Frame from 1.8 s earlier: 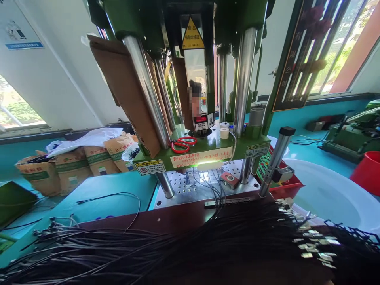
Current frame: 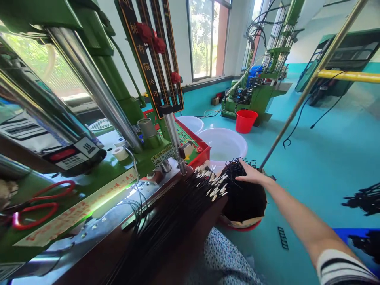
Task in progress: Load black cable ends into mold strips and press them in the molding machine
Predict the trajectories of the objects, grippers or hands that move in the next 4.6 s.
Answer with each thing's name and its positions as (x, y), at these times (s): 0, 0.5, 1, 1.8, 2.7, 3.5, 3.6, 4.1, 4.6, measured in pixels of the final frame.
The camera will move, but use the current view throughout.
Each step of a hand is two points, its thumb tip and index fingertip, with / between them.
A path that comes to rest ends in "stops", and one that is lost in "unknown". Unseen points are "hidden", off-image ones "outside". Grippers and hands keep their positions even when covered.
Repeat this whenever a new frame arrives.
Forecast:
long metal mold strip: (138, 217) (138, 217) (138, 217) (138, 217) (138, 217) (138, 217) (138, 217) (138, 217) (157, 196)
bunch of black cables with metal plugs: hidden hidden hidden hidden (182, 235) (174, 218) (177, 214) (177, 227) (150, 217)
right hand: (237, 177)/(240, 160) (236, 196)/(234, 181) (239, 204)/(232, 183) (210, 231)/(202, 231) unknown

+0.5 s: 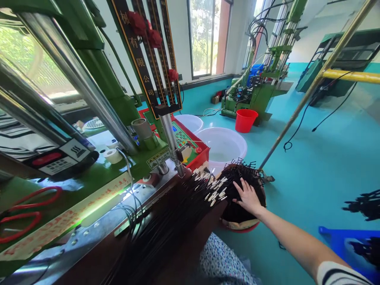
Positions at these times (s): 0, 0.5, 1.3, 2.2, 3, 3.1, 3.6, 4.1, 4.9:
long metal mold strip: (131, 224) (131, 224) (131, 224) (131, 224) (131, 224) (131, 224) (131, 224) (153, 200) (181, 205)
bunch of black cables with metal plugs: hidden hidden hidden (178, 245) (170, 227) (173, 222) (172, 237) (144, 226) (179, 232)
right hand: (235, 198)/(234, 183) (238, 206)/(231, 185) (208, 241)/(200, 240) unknown

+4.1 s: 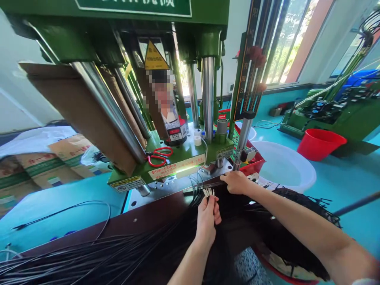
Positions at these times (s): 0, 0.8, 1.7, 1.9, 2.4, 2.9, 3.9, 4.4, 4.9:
long metal mold strip: (208, 185) (235, 200) (233, 200) (229, 199) (235, 198) (225, 204) (231, 200) (226, 204) (230, 202)
bunch of black cables with metal plugs: (208, 199) (233, 220) (231, 218) (229, 217) (224, 216) (224, 219) stops
left hand: (216, 193)/(217, 200) (246, 219)/(240, 223) (242, 215)/(237, 222) (241, 213)/(234, 222) (224, 205)/(223, 211) (230, 210)/(226, 217) (222, 206)/(223, 212) (223, 207)/(221, 215) (213, 199)/(212, 212)
right hand: (230, 185)/(224, 183) (251, 211)/(240, 206) (249, 213)/(239, 205) (247, 216)/(238, 205) (251, 213)/(242, 204) (244, 221)/(234, 209) (251, 215)/(240, 206) (247, 221)/(237, 209) (251, 216)/(240, 208)

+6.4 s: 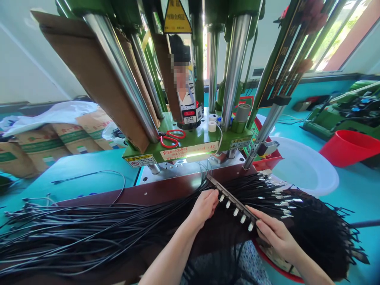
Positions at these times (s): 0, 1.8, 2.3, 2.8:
long metal mold strip: (233, 199) (230, 190) stops
bunch of black cables with metal plugs: (229, 217) (219, 193) stops
left hand: (220, 187)/(214, 202) (206, 164)/(206, 162) (205, 157)/(208, 151) (206, 155)/(206, 154)
right hand: (257, 220)/(245, 206) (228, 176)/(224, 174) stops

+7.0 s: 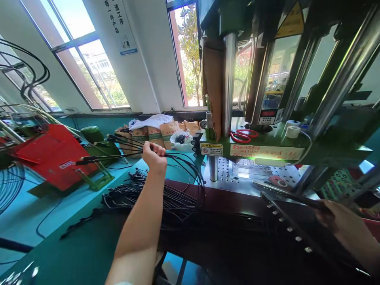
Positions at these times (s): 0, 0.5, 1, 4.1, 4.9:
bunch of black cables: (166, 155) (191, 167) (195, 172) (201, 173) (201, 173)
bunch of black cables with metal plugs: (278, 230) (278, 230) (278, 230) (278, 230) (255, 197)
left hand: (151, 143)/(158, 148) (190, 157)/(185, 160) (195, 180)/(195, 183) (212, 217)/(216, 212) (243, 170)/(239, 167)

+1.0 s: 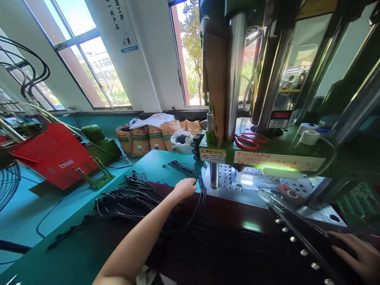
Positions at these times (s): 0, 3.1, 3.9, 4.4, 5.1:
bunch of black cables with metal plugs: (290, 249) (290, 249) (260, 205) stops
left hand: (195, 187)/(194, 189) (213, 231)/(217, 225) (247, 176)/(243, 172) unknown

